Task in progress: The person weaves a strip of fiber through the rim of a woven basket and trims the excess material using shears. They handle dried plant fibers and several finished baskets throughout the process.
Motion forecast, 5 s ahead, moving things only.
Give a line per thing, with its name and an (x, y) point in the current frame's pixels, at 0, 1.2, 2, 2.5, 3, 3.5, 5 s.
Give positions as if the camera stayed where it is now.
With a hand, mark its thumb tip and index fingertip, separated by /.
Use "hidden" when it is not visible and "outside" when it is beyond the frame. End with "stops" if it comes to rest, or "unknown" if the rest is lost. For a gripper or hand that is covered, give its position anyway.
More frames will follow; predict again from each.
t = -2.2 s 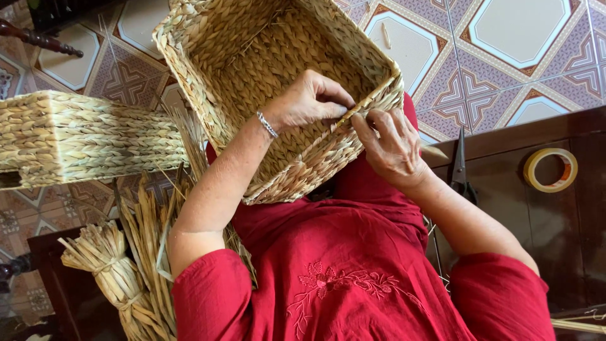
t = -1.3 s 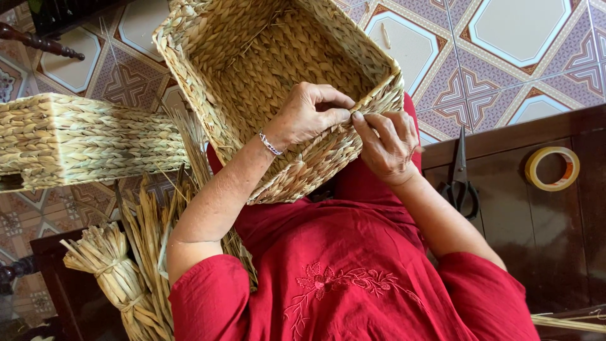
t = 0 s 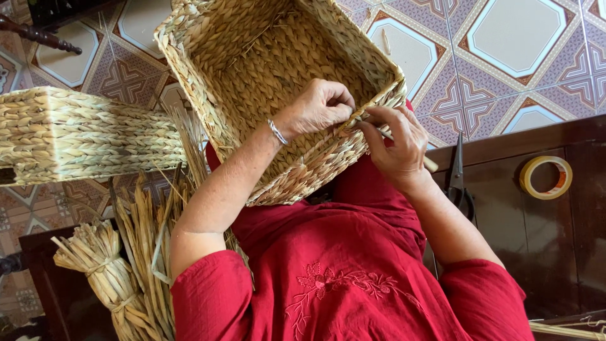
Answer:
dried fiber strip: (389, 137) (362, 134) (312, 155) (306, 93) (309, 89) (329, 92) (355, 114)
left hand: (348, 110)/(350, 110) (352, 123)/(349, 113) (351, 124)/(343, 121) (323, 98)/(327, 98) (320, 80)/(315, 66) (306, 76)/(314, 80) (343, 125)/(351, 104)
right hand: (362, 120)/(370, 113) (365, 149)/(368, 144) (354, 145)/(353, 146) (360, 121)/(365, 121) (359, 117)/(366, 119) (363, 118)/(361, 113) (358, 118)/(368, 115)

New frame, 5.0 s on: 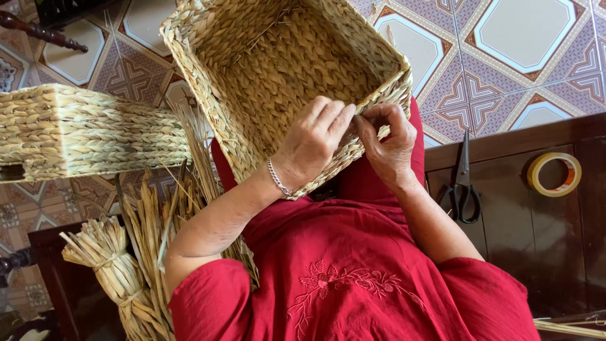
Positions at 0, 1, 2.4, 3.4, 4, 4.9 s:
dried fiber strip: (355, 115) (349, 122) (355, 137) (314, 88) (349, 121) (373, 143)
left hand: (343, 125)/(352, 105) (340, 131)/(348, 113) (344, 121)/(341, 117) (343, 111)/(324, 104) (342, 118)/(331, 121) (342, 129)/(337, 119)
right hand: (358, 119)/(369, 115) (357, 126)/(365, 123) (360, 153)/(368, 160) (380, 112)/(385, 98) (363, 137)/(365, 129) (372, 124)/(376, 117)

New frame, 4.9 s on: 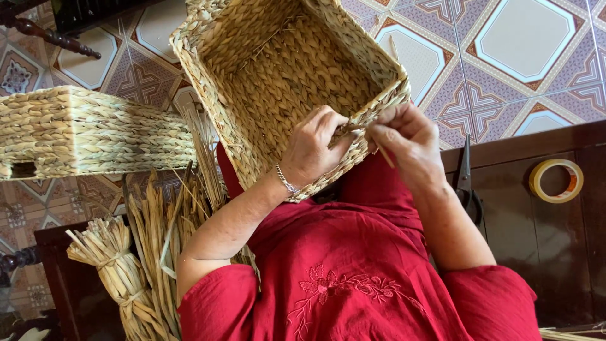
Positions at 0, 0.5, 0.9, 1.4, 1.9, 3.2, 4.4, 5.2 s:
dried fiber strip: (379, 147) (337, 86) (353, 129) (345, 155) (358, 129) (356, 117) (360, 100) (367, 99)
left hand: (349, 132)/(344, 123) (345, 117)/(336, 106) (349, 127)/(342, 121) (348, 125)/(348, 114) (349, 120)/(354, 115) (346, 116)/(354, 114) (357, 100)/(356, 101) (363, 94)/(366, 94)
right hand: (378, 128)/(382, 121) (386, 120)/(382, 112) (380, 136)/(376, 129) (353, 154)/(357, 144) (375, 132)/(368, 129) (365, 124)/(362, 118) (392, 107)/(411, 93) (383, 111)/(407, 79)

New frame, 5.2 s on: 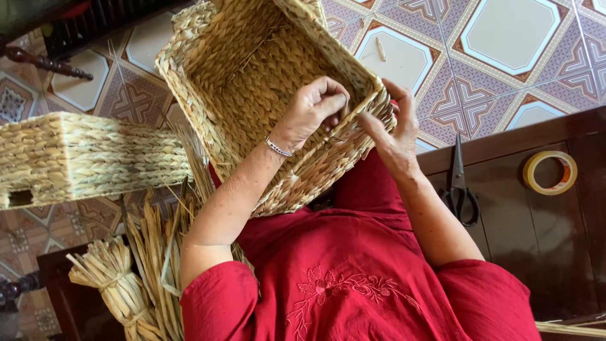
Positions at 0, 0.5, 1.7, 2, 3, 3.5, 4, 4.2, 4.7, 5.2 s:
open rectangular woven basket: (276, 95) (275, 97) (268, 96) (266, 104) (266, 107) (266, 99) (269, 93) (269, 86) stops
dried fiber strip: (347, 104) (350, 107) (360, 100) (357, 108) (312, 120) (309, 111) (316, 91) (317, 87) hidden hidden
black-handled shears: (457, 180) (457, 180) (457, 180) (457, 180) (457, 180) (451, 182) (398, 151) (366, 131) (352, 114) (426, 145)
left hand: (343, 100)/(345, 100) (345, 108)/(350, 105) (351, 112)/(359, 92) (347, 125)/(349, 118) (311, 129)/(313, 119) (310, 127)/(310, 116) (317, 105)/(322, 92) (316, 106)/(322, 89) (322, 107)/(326, 89) (318, 110)/(318, 102)
right hand: (362, 115)/(383, 82) (364, 114)/(382, 85) (359, 116)/(369, 106) (363, 105)/(371, 106) (437, 161)/(443, 160) (446, 210)/(465, 196) (395, 170)/(416, 144) (361, 151)/(384, 123) (363, 136)/(371, 108) (419, 159)/(437, 141)

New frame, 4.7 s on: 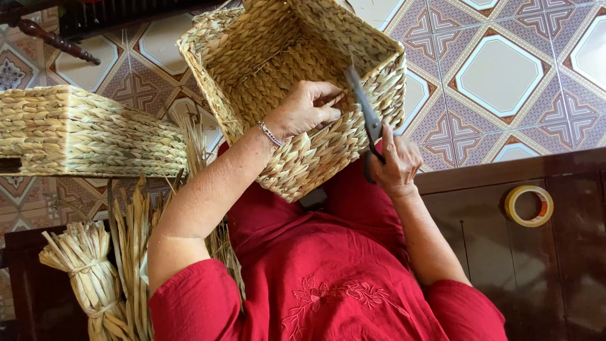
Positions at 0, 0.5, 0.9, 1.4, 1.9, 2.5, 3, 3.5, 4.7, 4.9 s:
open rectangular woven basket: (295, 85) (292, 86) (285, 92) (276, 96) (281, 95) (282, 92) (280, 90) stops
black-handled shears: (371, 123) (428, 165) (437, 208) (454, 161) (357, 13) outside outside outside outside outside
left hand: (340, 114)/(345, 98) (337, 116)/(337, 110) (338, 122)/(332, 119) (324, 165)/(321, 159) (311, 186)/(311, 183) (318, 194)/(314, 187) stops
right hand: (372, 147)/(387, 121) (418, 177)/(437, 163) (432, 220)/(449, 207) (449, 172)/(460, 163) (362, 39)/(363, 27) (308, 19)/(312, 5) (314, 12)/(317, 12) (309, 11)/(312, 7) (316, 13)/(320, 2) (318, 17)/(320, 8)

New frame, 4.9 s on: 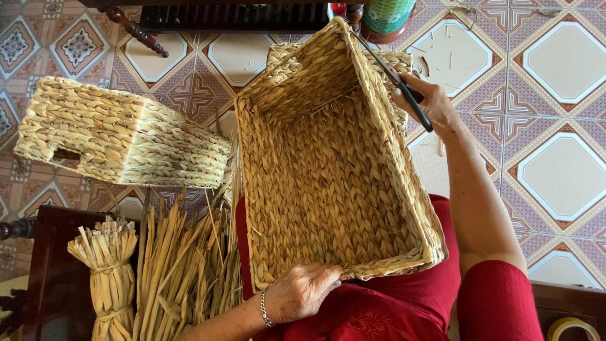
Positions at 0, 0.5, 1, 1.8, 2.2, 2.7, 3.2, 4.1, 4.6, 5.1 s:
black-handled shears: (399, 83) (400, 82) (400, 82) (394, 101) (394, 91) (398, 81) stops
right hand: (392, 96)/(396, 82) (395, 91)/(397, 82) (396, 91)/(399, 77) (389, 112)/(397, 95) (392, 99)/(393, 87) (393, 92)/(396, 77) (396, 95)/(398, 74) (393, 92)/(393, 72) (396, 95)/(401, 74) (392, 92)/(397, 73)

